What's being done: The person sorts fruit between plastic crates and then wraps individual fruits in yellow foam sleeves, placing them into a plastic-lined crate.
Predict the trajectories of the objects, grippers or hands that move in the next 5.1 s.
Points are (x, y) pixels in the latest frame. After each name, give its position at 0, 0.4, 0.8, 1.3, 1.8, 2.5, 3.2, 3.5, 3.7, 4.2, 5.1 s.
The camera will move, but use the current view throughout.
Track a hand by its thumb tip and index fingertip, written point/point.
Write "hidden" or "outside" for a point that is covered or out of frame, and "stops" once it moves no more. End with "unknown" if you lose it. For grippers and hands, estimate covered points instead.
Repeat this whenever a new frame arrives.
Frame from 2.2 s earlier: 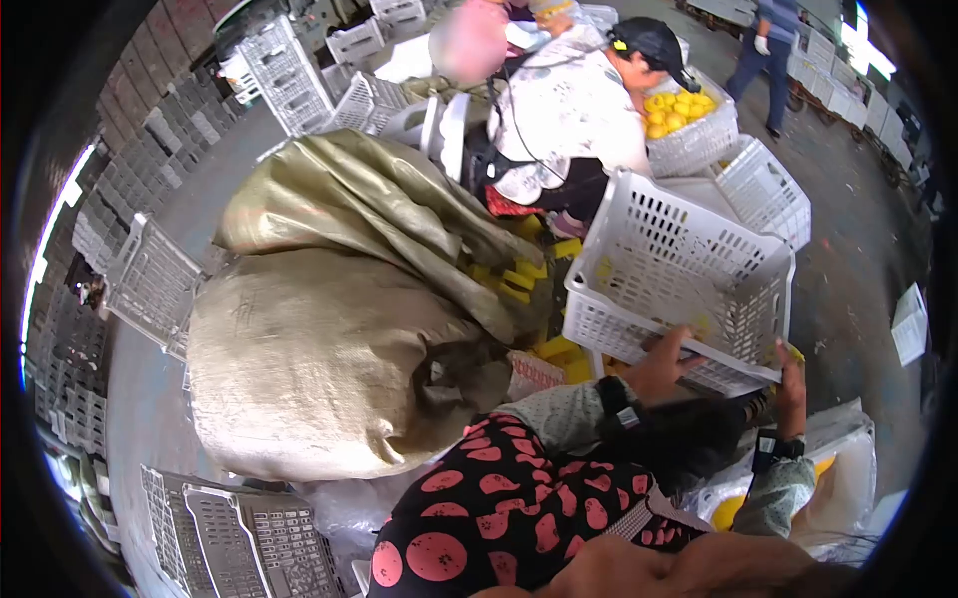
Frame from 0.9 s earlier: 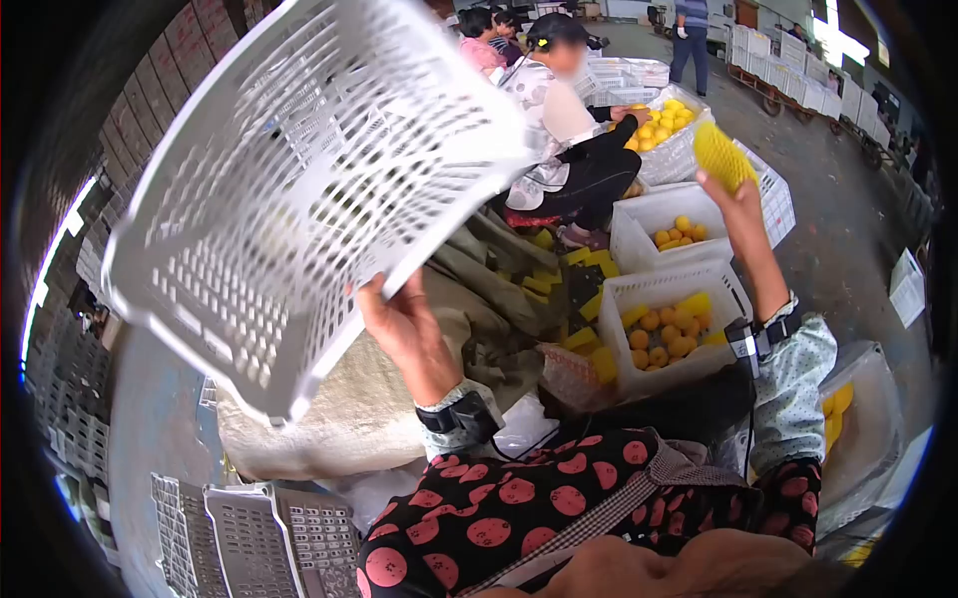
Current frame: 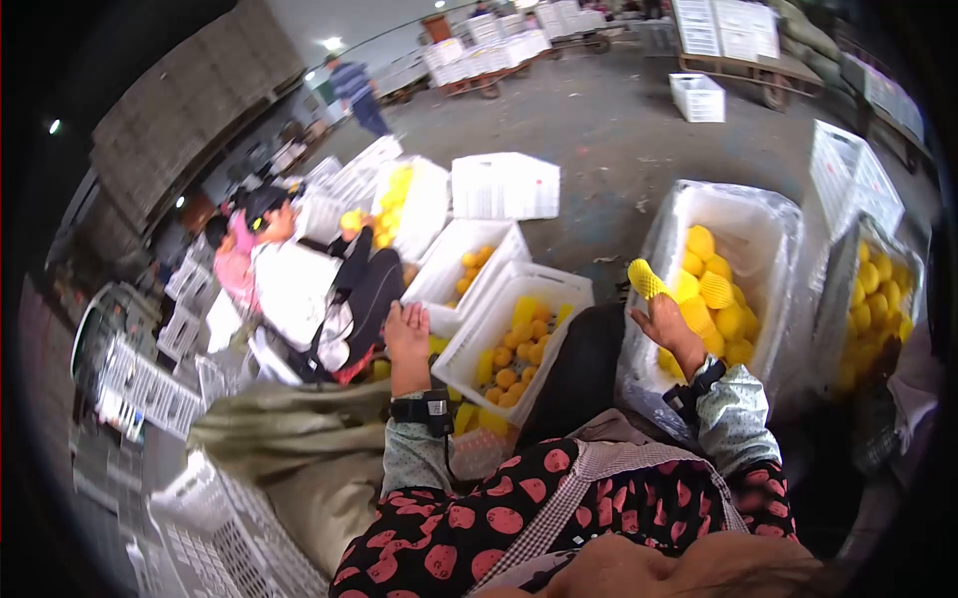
yellow foam sleeve: (648, 281) (735, 316) (737, 356) (730, 364) (729, 360) (728, 360) (731, 360) (733, 364) (733, 364) (727, 361) (725, 360)
left hand: (390, 303)/(399, 301) (631, 256)/(629, 253) (674, 302)/(657, 269) (674, 298)/(658, 301) (675, 295)/(668, 291) (673, 297)/(666, 291) (664, 294)/(658, 297) (651, 301)/(658, 287) (641, 293)/(637, 258) (550, 355)/(548, 343) (526, 396)/(530, 391)
right hand: (631, 311)/(648, 307) (699, 339)/(714, 349) (705, 378)/(711, 388) (692, 385)/(704, 390) (701, 369)/(709, 373) (702, 373)/(703, 379) (722, 366)/(736, 355) (731, 371)/(744, 362) (722, 370)/(732, 359) (707, 362)/(705, 360) (700, 374)/(716, 382)

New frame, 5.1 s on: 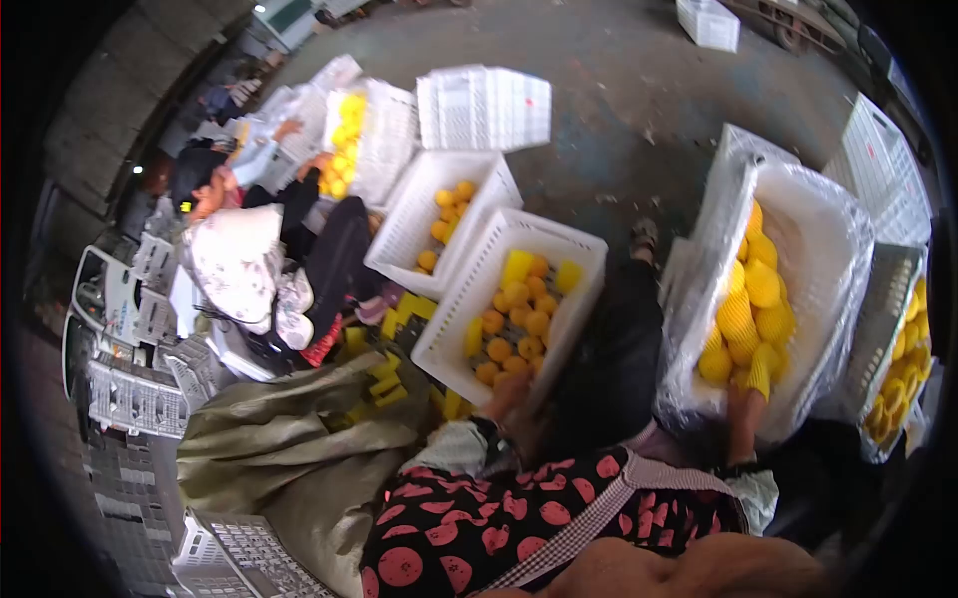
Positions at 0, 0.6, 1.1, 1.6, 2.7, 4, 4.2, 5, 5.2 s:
yellow foam sleeve: (760, 369) (750, 360) (748, 359) (750, 362) (854, 341) (883, 359) (860, 322) (854, 283) (856, 282)
left hand: (526, 383)/(531, 375) (534, 319)/(531, 303) (517, 341)/(512, 319) (520, 355)/(519, 335) (736, 302)/(743, 273) (789, 286)/(788, 280) (784, 258)/(780, 256) (785, 240)/(772, 236) (777, 281)/(775, 239)
right hand: (732, 383)/(747, 391) (734, 382)/(757, 373) (733, 379)/(757, 373) (734, 382)/(756, 376) (801, 333)/(797, 332) (820, 323)/(808, 314) (828, 370)/(818, 383) (828, 340)/(824, 340) (781, 340)/(783, 328)

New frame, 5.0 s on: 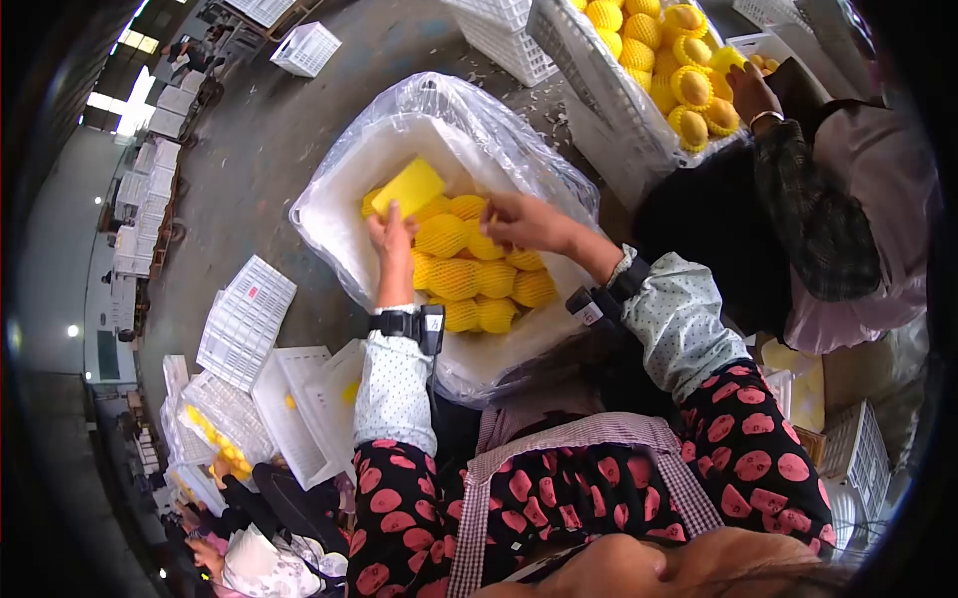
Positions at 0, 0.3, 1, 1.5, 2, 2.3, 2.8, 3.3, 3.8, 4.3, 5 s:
yellow foam sleeve: (407, 190) (420, 182) (404, 210) stops
yellow peach: (440, 235) (446, 235) (444, 232) (461, 225) (454, 242) (446, 243) (454, 241) (445, 248) (444, 264) (437, 270) (426, 232)
yellow foam net sleeve: (440, 235) (446, 235) (444, 232) (460, 227) (454, 242) (449, 248) (451, 237) (443, 230) (440, 237) (465, 215) (490, 270)
left hand: (394, 203)/(391, 209) (439, 222)/(400, 203) (455, 242)/(428, 210) (443, 244)/(429, 224) (455, 248)/(436, 227) (413, 240)/(441, 227) (431, 244)/(436, 227) (418, 241)/(441, 226) (404, 256)/(454, 249) (429, 267)/(434, 244) (449, 228)/(405, 212)
right hand: (489, 226)/(493, 224) (488, 255)/(483, 242) (447, 222)/(439, 211) (471, 205)/(455, 218) (463, 219)/(457, 224) (459, 234)/(453, 222) (467, 233)/(462, 217) (460, 233)/(449, 218) (461, 235)/(450, 225) (483, 207)/(471, 188) (500, 268)/(495, 261)

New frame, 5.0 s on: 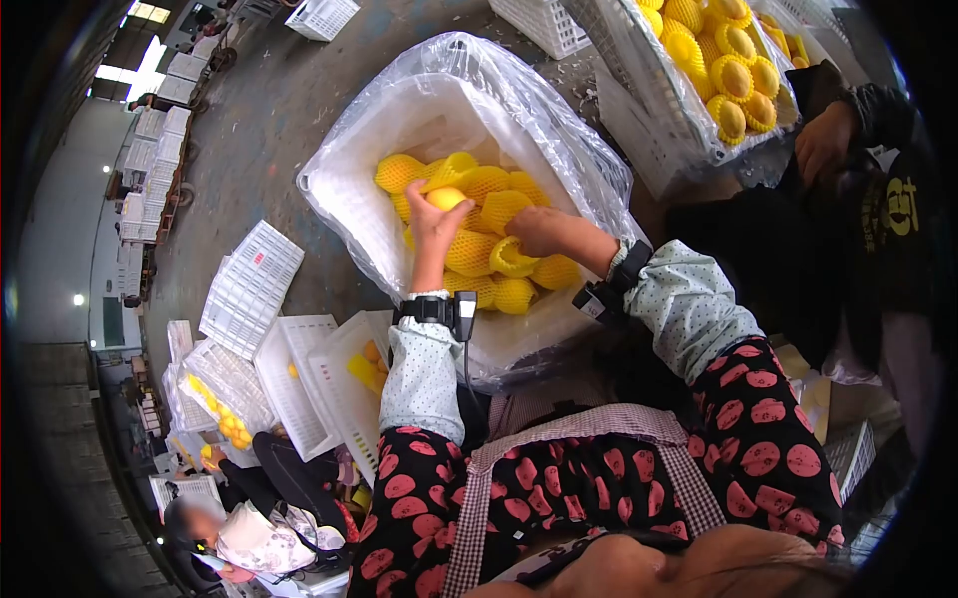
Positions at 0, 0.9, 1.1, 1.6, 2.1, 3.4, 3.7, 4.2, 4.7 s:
yellow peach: (445, 203) (468, 210) stops
yellow foam net sleeve: (510, 248) (500, 247) (500, 239) (449, 244) (497, 270) (451, 281) (470, 179) (498, 205) (515, 207)
left hand: (470, 201)/(424, 182) (436, 213)/(405, 188) (470, 239)/(467, 221) (444, 274)/(420, 237) (464, 293)/(441, 249) (458, 263)/(466, 254) (487, 330)/(477, 318) (456, 309)/(413, 299) (446, 314)/(419, 300)
right hand: (523, 248)/(517, 239) (524, 237)/(510, 229) (515, 229)/(490, 224) (472, 206)/(479, 224) (490, 266)/(470, 219) (457, 275)/(433, 269) (465, 221)/(453, 199) (514, 267)/(512, 232) (531, 256)/(509, 212)

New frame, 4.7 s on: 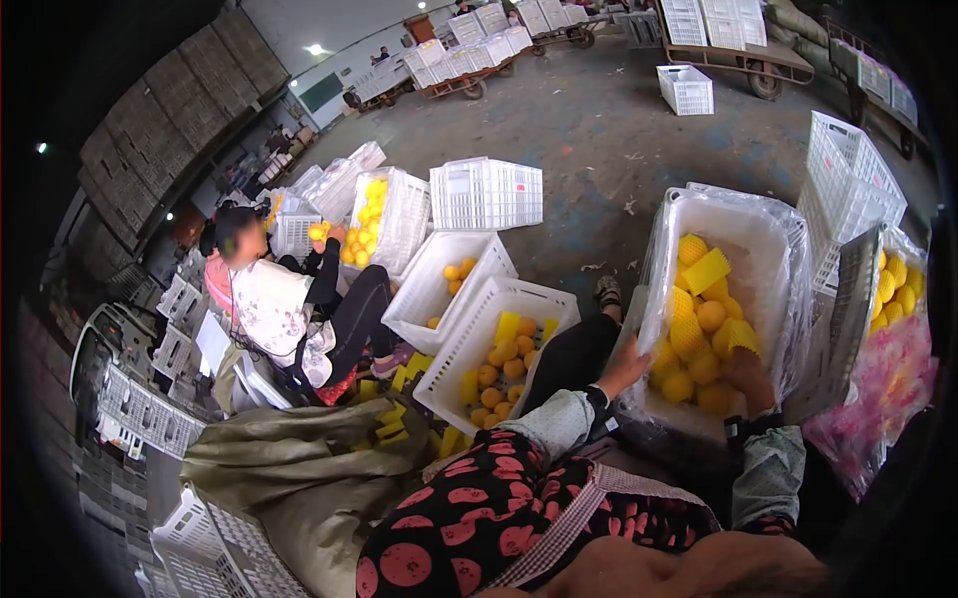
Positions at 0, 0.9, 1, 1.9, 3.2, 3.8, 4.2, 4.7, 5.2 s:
yellow foam net sleeve: (737, 339) (733, 351) (738, 347) (743, 351) (747, 368) (746, 368) (744, 366) (734, 361) (765, 298)
left hand: (649, 353)/(643, 329) (653, 352)/(642, 328) (654, 352)/(637, 325) (619, 460)/(631, 442) (635, 458)/(645, 449) (629, 447)/(639, 441) (635, 451)/(646, 437) (638, 447)/(652, 436) (666, 353)/(671, 343)
right hand: (717, 375)/(729, 339) (723, 379)/(732, 357) (728, 374)/(738, 351) (732, 378)/(744, 358) (726, 395)/(738, 374) (725, 396)/(733, 376) (729, 388)/(740, 367) (719, 387)/(730, 368) (754, 313)/(757, 314)

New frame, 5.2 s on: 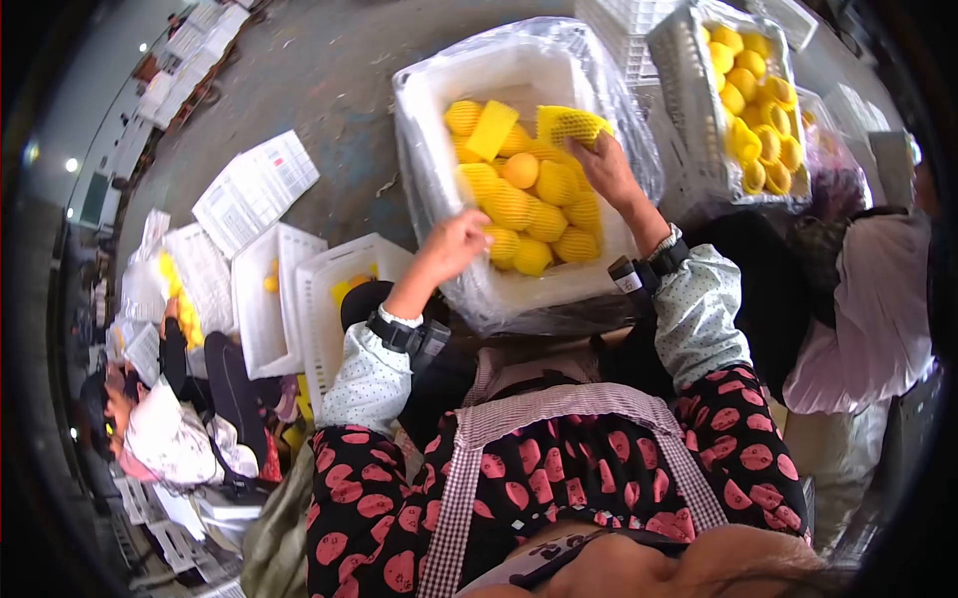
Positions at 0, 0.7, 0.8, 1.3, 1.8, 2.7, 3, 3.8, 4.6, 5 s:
yellow peach: (519, 170) (515, 143) (509, 139) (499, 138) (516, 138) (556, 153) (544, 157) (547, 147) (545, 134) (550, 155)
yellow foam net sleeve: (570, 127) (569, 137) (573, 126) (554, 141) (549, 144) (533, 176) (526, 177) (547, 147) (545, 134) (550, 155)
left hand: (489, 244)/(488, 229) (535, 171)/(521, 131) (528, 160)/(509, 119) (469, 124)/(512, 126) (532, 159)/(506, 112) (511, 149)/(538, 151) (509, 142)/(539, 146) (520, 144)/(509, 137) (476, 132)/(475, 134) (492, 148)/(491, 141)
right hand: (565, 149)/(570, 147) (563, 142)/(569, 148) (568, 126)/(566, 135) (562, 122)/(542, 129) (554, 123)/(530, 130) (583, 120)/(525, 138) (572, 123)/(523, 141) (535, 164)/(554, 132) (532, 149)/(551, 128) (543, 175)/(546, 137)

